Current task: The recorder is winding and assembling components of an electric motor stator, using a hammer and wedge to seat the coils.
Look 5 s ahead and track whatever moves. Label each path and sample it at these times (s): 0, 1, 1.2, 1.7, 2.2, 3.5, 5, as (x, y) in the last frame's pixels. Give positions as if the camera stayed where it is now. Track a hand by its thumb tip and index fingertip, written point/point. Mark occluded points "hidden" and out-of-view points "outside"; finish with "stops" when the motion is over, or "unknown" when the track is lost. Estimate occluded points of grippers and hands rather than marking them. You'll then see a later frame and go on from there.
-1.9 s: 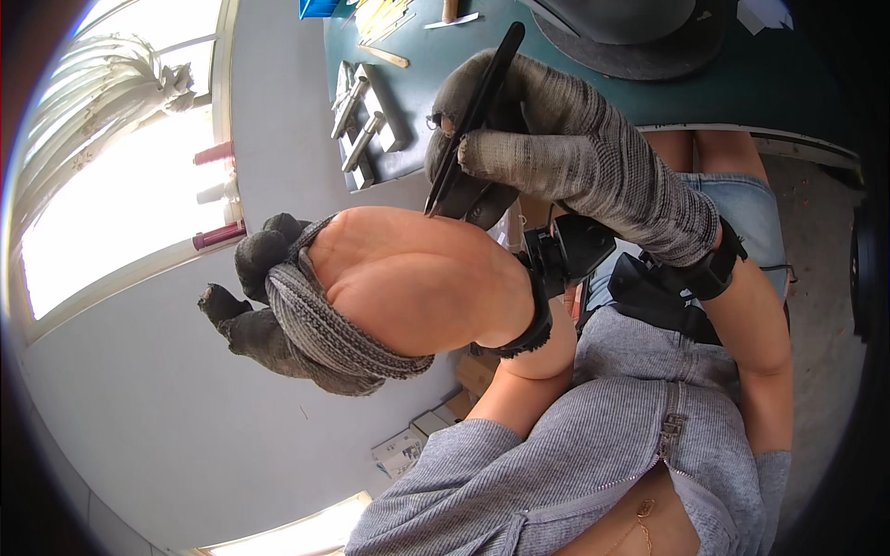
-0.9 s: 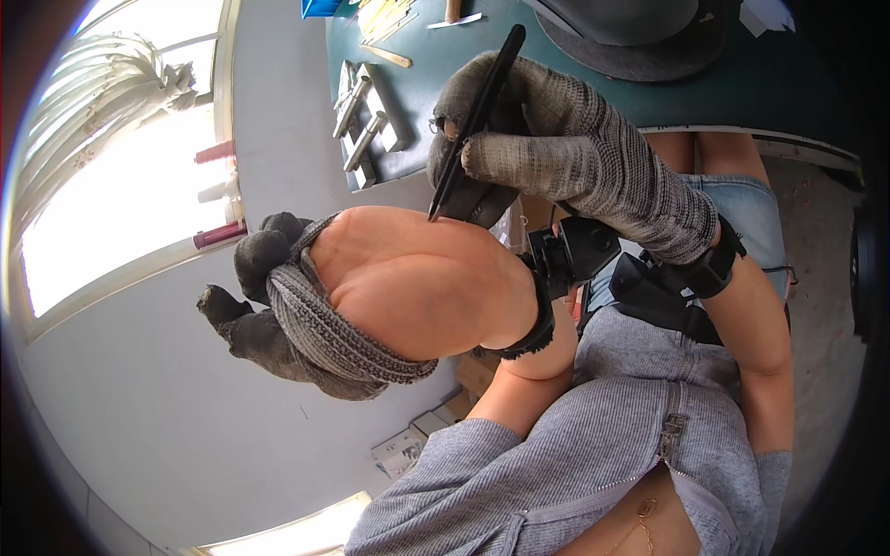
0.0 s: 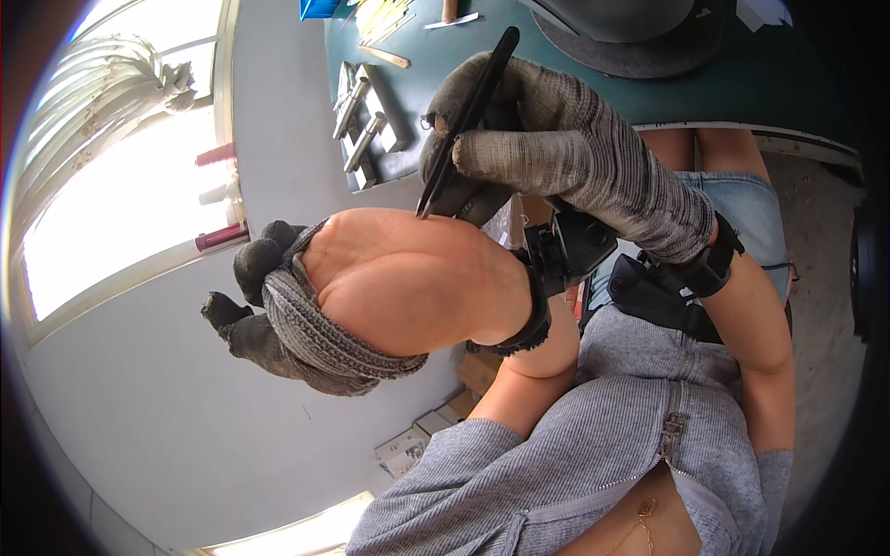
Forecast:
black tweezers: (469, 120) (447, 98) (454, 99) (454, 108) (458, 116) (477, 115) (473, 108)
right hand: (467, 160)/(439, 119) (445, 148)/(420, 110) (451, 145)/(429, 100) (450, 152)/(423, 108) (451, 166)/(425, 118) (467, 164)/(441, 116) (470, 150)/(448, 115)

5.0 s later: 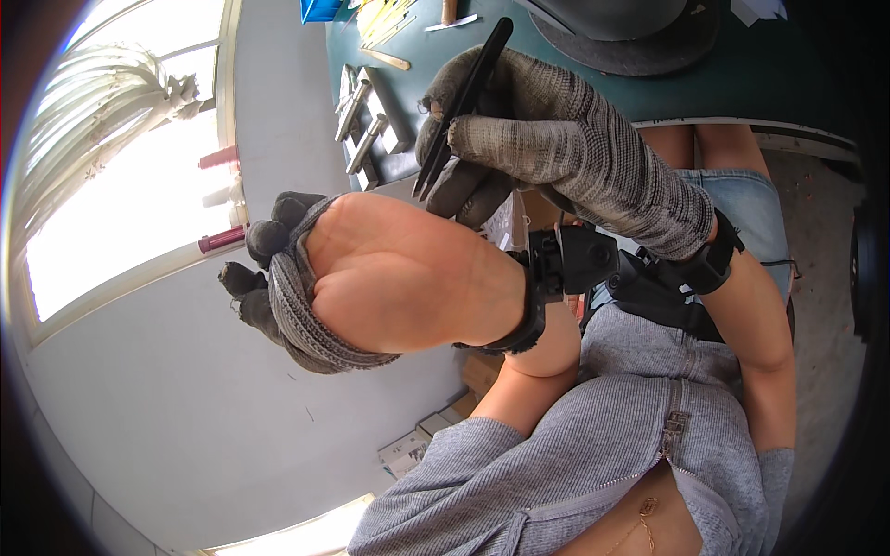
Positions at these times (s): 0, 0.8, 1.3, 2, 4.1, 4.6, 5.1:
black tweezers: (463, 107) (449, 104) (445, 99) (476, 108) hidden hidden hidden
left hand: (301, 257)/(265, 219) (286, 256)/(250, 213) (292, 242)/(259, 190) (329, 202)/(303, 152) outside (663, 133)/(677, 104) (761, 121)/(734, 58)
right hand: (460, 147)/(440, 115) (446, 138)/(426, 108) (439, 132)/(421, 105) (456, 178)/(439, 105) (721, 2)/outside unknown

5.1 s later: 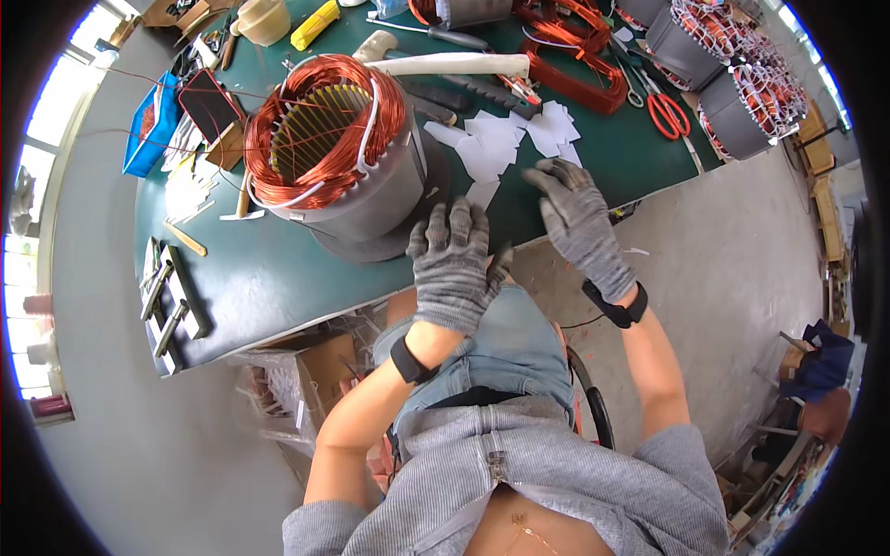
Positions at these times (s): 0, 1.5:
white insulation paper strip: (481, 193) (553, 176)
left hand: (502, 252)/(477, 212) (284, 177)/(279, 166)
right hand: (546, 205)/(529, 177) (570, 183)/(587, 169)

